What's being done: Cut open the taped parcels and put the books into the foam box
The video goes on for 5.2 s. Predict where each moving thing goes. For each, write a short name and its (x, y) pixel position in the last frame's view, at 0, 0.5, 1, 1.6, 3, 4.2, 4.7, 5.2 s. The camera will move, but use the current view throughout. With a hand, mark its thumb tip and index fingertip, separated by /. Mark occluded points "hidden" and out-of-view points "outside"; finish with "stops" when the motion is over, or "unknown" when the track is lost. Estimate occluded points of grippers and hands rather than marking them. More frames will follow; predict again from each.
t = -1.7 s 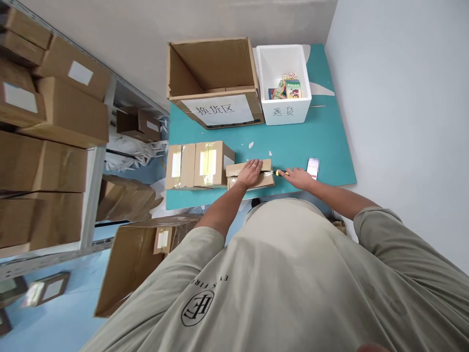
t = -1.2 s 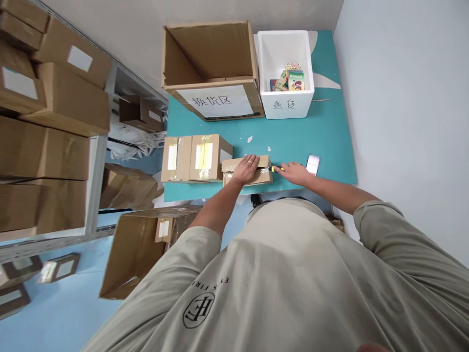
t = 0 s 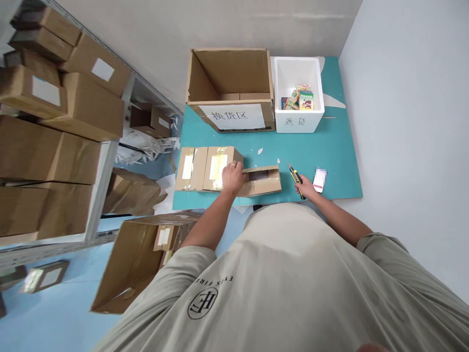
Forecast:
small cardboard parcel: (259, 181) (264, 181) (266, 185) (265, 182) (271, 181) (281, 182) (279, 179) (279, 175)
yellow and black utility knife: (297, 182) (290, 179) (296, 185) (296, 188) (315, 200) (304, 190) (302, 176) (291, 172)
left hand: (244, 171)/(243, 168) (261, 177)/(261, 173) (264, 188)/(267, 178) (263, 195)/(265, 185) (274, 173)/(268, 173) unknown
right hand: (294, 184)/(294, 181) (284, 181)/(287, 179) (288, 180)/(292, 185) (287, 182)/(294, 185) (307, 195)/(312, 195) (299, 183)/(302, 184) (293, 173)/(299, 174) unknown

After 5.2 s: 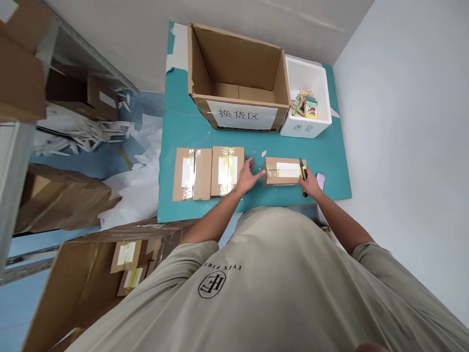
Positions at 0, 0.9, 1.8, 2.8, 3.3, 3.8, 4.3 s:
yellow and black utility knife: (296, 177) (279, 169) (298, 167) (316, 175) (313, 183) stops
left hand: (265, 171)/(253, 157) (276, 189)/(270, 154) (280, 185)/(280, 156) (287, 171)/(283, 159) (288, 171)/(290, 162) stops

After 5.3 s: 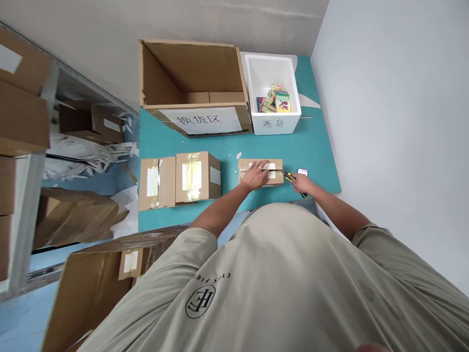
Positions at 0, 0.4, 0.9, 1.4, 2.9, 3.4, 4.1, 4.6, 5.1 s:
yellow and black utility knife: (294, 181) (293, 179) (293, 180) (294, 186) (297, 171) (286, 173) (285, 170) (290, 170) (290, 171)
left hand: (267, 177)/(268, 174) (272, 183)/(270, 172) (272, 184)/(270, 173) (273, 186)/(271, 174) (258, 163)/(256, 150) (259, 168)/(261, 158) stops
right hand: (289, 180)/(287, 177) (288, 177)/(287, 175) (289, 180)/(288, 178) (288, 186)/(286, 186) (294, 175)/(292, 169) (293, 174)/(282, 170) (290, 174)/(282, 169) (296, 175)/(288, 168) (299, 174)/(287, 169)

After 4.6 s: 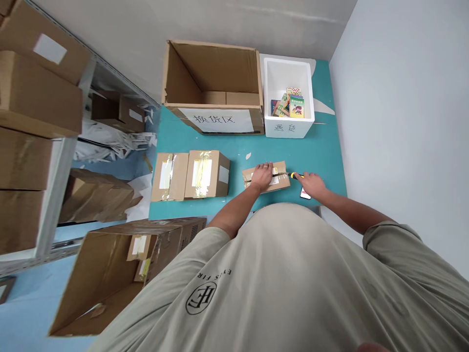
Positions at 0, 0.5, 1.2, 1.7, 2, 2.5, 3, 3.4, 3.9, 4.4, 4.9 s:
yellow and black utility knife: (297, 176) (297, 177) (295, 176) (302, 179) (302, 178) (299, 177) (300, 179) (301, 179) (302, 179) (299, 180) (297, 187)
left hand: (269, 172)/(271, 163) (268, 171)/(271, 163) (268, 173)/(272, 165) (268, 170)/(271, 168) (276, 183)/(275, 174) (276, 191)/(274, 180) (276, 193)/(275, 183) (276, 194)/(276, 184) (275, 194)/(278, 183) (275, 195)/(278, 185) (274, 191)/(276, 187)
right hand: (303, 182)/(295, 174) (306, 181)/(294, 175) (302, 181)/(293, 174) (306, 183)/(297, 175) (303, 182)/(297, 173) (299, 182)/(293, 174) (302, 183)/(293, 176) (303, 183)/(294, 177) (302, 185)/(296, 178) (300, 184)/(292, 179) (300, 190)/(290, 185)

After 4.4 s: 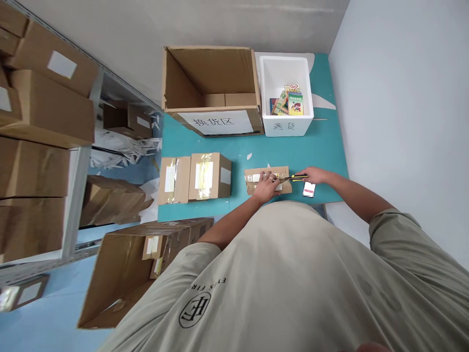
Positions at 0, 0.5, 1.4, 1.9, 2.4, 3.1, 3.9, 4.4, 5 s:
yellow and black utility knife: (300, 178) (299, 185) (309, 183) (294, 186) (290, 198) stops
book in white foam sleeve: hidden hidden (268, 181) (268, 181) (268, 181) (268, 181) (277, 179) stops
left hand: (278, 193)/(280, 184) (277, 190)/(278, 185) (265, 185)/(260, 193) (268, 189)/(268, 180) (265, 183)/(261, 163) (264, 179)/(263, 159) (273, 182)/(275, 169) (273, 188)/(273, 170) (274, 180)/(272, 175)
right hand: (302, 182)/(294, 177) (302, 188)/(292, 183) (304, 178)/(308, 177) (290, 186)/(291, 181) (298, 178)/(298, 174) (286, 178)/(298, 164) (289, 179)/(291, 170) (286, 184)/(285, 174) (283, 179)/(285, 171)

